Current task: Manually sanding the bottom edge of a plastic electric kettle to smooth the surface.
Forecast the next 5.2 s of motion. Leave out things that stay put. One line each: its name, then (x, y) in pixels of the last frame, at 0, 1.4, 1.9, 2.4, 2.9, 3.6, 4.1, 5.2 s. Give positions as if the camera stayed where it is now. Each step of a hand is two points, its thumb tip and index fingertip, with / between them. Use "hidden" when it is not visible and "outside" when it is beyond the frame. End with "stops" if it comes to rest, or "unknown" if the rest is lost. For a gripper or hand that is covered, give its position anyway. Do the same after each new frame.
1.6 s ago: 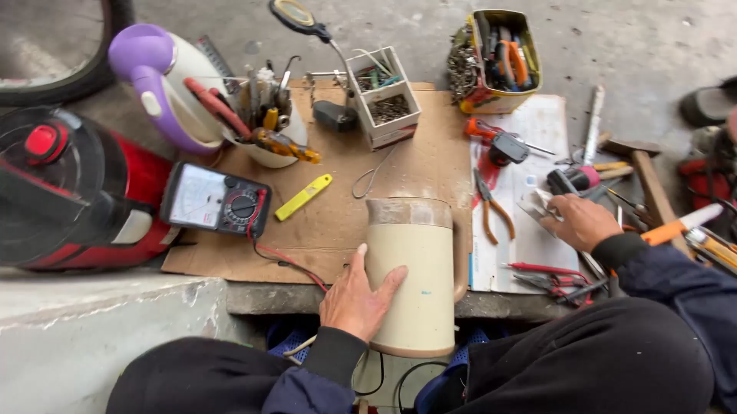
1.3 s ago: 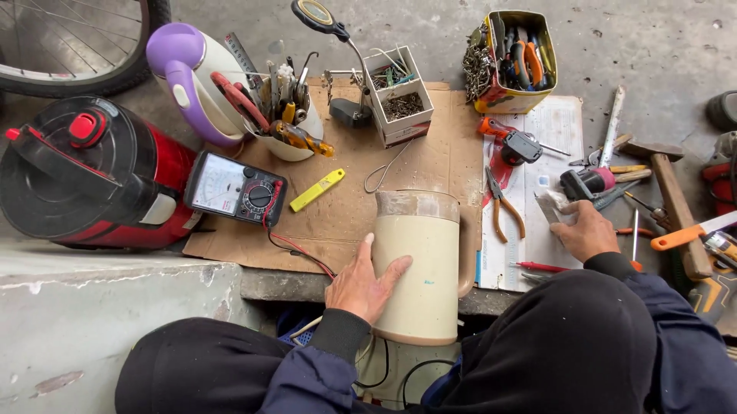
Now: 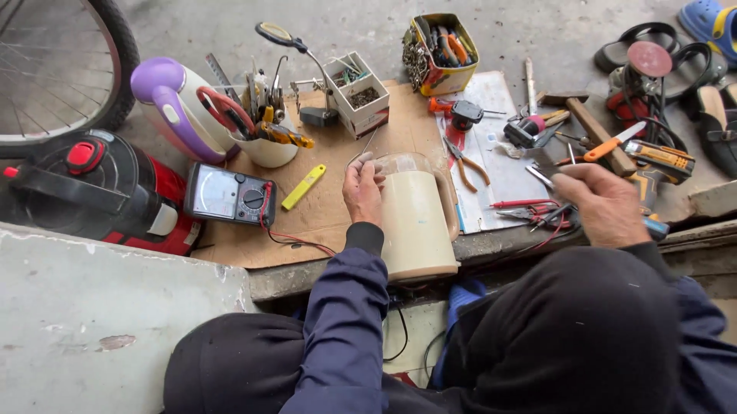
thin metal scraper blade: (547, 168) (410, 158) (406, 153) (409, 158) (407, 155) (412, 158) (411, 159) (417, 169)
left hand: (371, 163)/(370, 155) (408, 158)/(394, 164) (404, 154)/(392, 161) (407, 159)/(393, 165) (407, 155)/(391, 162) (410, 157)/(395, 164) (400, 154)/(395, 165) (418, 170)/(400, 174)
right hand: (550, 178)/(555, 167) (419, 157)/(425, 160) (416, 153)/(424, 154) (418, 159)/(426, 159) (416, 156)/(426, 156) (420, 157)/(431, 158) (424, 159)/(434, 163) (426, 171)/(437, 170)

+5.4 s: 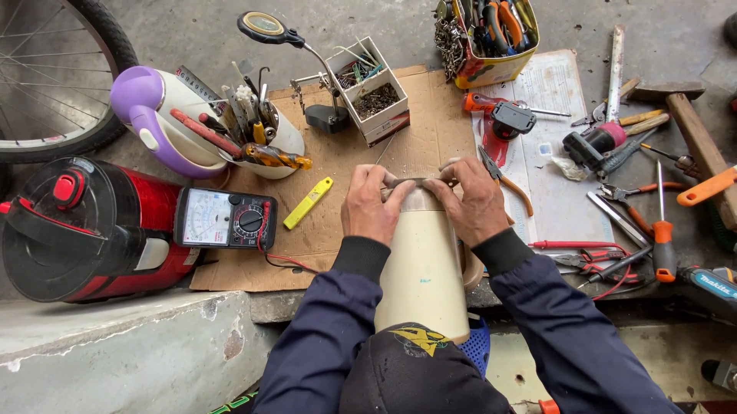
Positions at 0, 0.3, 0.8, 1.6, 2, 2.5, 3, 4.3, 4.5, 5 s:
thin metal scraper blade: (417, 181) (417, 203) (416, 192) (420, 199) (425, 199) (419, 184) (423, 198) (412, 189) (414, 209) (417, 203)
left hand: (411, 185)/(390, 189) (411, 206)/(389, 213) (406, 196)/(384, 203) (414, 201)/(391, 207) (417, 201)/(396, 208) (411, 190)/(388, 193) (412, 200)/(391, 209) (392, 193)/(386, 194) (398, 214)/(389, 214) (401, 205)/(393, 206)
right hand: (428, 180)/(443, 183) (429, 202)/(446, 207) (428, 188)/(442, 193) (432, 197)/(449, 202) (437, 200)/(450, 201) (434, 184)/(443, 184) (436, 196)/(446, 197) (430, 186)/(430, 186) (432, 207)/(430, 203) (440, 201)/(434, 204)

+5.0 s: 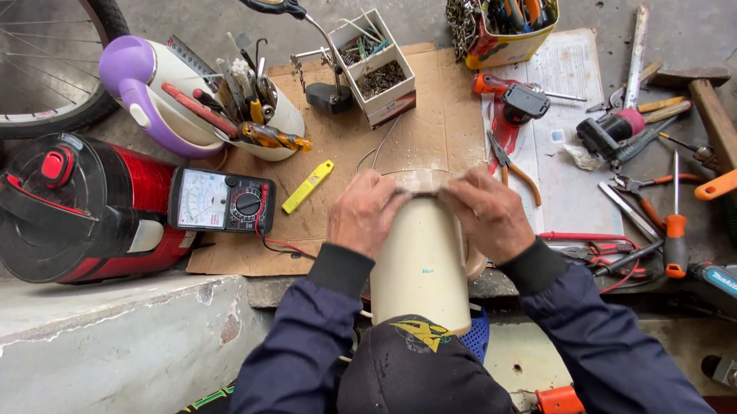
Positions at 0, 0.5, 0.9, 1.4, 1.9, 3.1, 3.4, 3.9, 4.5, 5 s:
thin metal scraper blade: (423, 193) (422, 195) (417, 183) (412, 184) (411, 189) (416, 179) (416, 165) (417, 169) (421, 192) (424, 184)
left hand: (405, 195)/(397, 196) (403, 196)/(395, 196) (394, 190)/(388, 188) (393, 185)/(388, 188) (403, 194)/(387, 192) (409, 184)/(389, 187) (411, 169)/(388, 172) (410, 172)/(387, 176) (414, 195)/(392, 201) (414, 187)/(392, 191)
right hand: (446, 191)/(440, 194) (442, 193)/(438, 192) (437, 184)/(435, 183) (431, 181)/(428, 182) (426, 189)/(436, 188) (429, 177)/(440, 177) (428, 164)/(441, 165) (429, 168)/(443, 168) (433, 190)/(446, 193) (440, 178)/(450, 185)

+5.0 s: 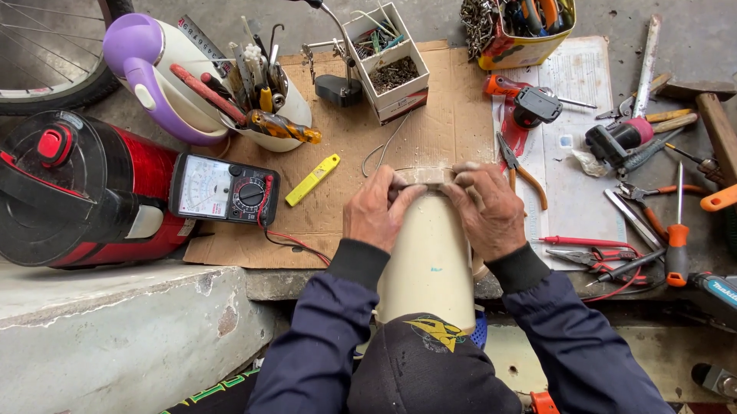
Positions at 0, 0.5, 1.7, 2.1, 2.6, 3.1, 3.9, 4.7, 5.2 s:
thin metal scraper blade: (432, 186) (424, 185) (419, 161) (426, 189) (436, 183) (428, 189) (431, 183) (433, 186) (431, 197)
left hand: (422, 189)/(399, 192) (414, 189)/(393, 191) (411, 166)/(393, 173) (418, 191)/(401, 193) (430, 186)/(404, 191) (420, 193)/(400, 201) (420, 186)/(401, 189) (422, 191)/(402, 195) (419, 199)/(398, 206)
right hand: (448, 181)/(458, 189) (437, 182)/(449, 185) (431, 163)/(447, 159) (436, 186)/(449, 187) (444, 182)/(460, 183) (434, 190)/(450, 190) (439, 181)/(453, 183) (444, 184)/(457, 186) (442, 195)/(455, 199)

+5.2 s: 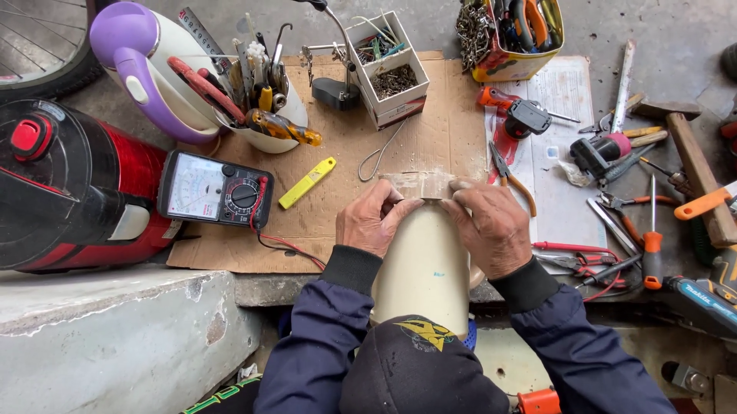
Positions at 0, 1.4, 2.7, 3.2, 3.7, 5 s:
cream plastic electric kettle: (423, 255) (429, 257) (439, 255) (438, 252) (436, 254) (432, 251)
thin metal scraper blade: (431, 200) (444, 181) (457, 179) (452, 168) (450, 176) (445, 169)
left hand: (419, 202)/(397, 208) (431, 184)/(405, 185) (443, 178)/(420, 180) (439, 170)/(414, 172) (436, 177)/(410, 178) (433, 171)/(404, 173)
right hand: (443, 198)/(456, 203) (457, 181)/(466, 182) (471, 179)/(478, 184) (465, 170)/(477, 173) (465, 178)/(475, 182) (461, 169)/(471, 173)

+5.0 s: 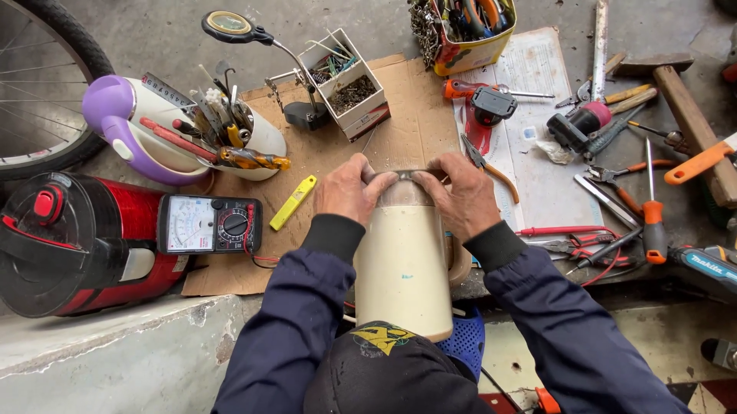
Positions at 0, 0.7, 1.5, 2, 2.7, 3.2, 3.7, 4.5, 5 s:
thin metal scraper blade: (404, 175) (419, 200) (420, 175) (426, 204) (418, 177) (421, 208) (415, 180) (414, 183) (417, 197)
left hand: (393, 179)/(367, 185) (406, 202)/(379, 206) (410, 178)/(385, 178) (411, 206)/(393, 215) (407, 182)/(380, 184) (409, 212)/(387, 218) (401, 184)/(377, 189) (400, 187)/(376, 190) (405, 201)/(378, 204)
right hand: (418, 173)/(430, 175) (432, 198)/(442, 201) (430, 177)/(442, 178) (439, 201)/(446, 202) (429, 178)/(440, 177) (434, 206)/(444, 206) (428, 178)/(439, 181) (428, 180)/(437, 183) (432, 194)/(440, 197)

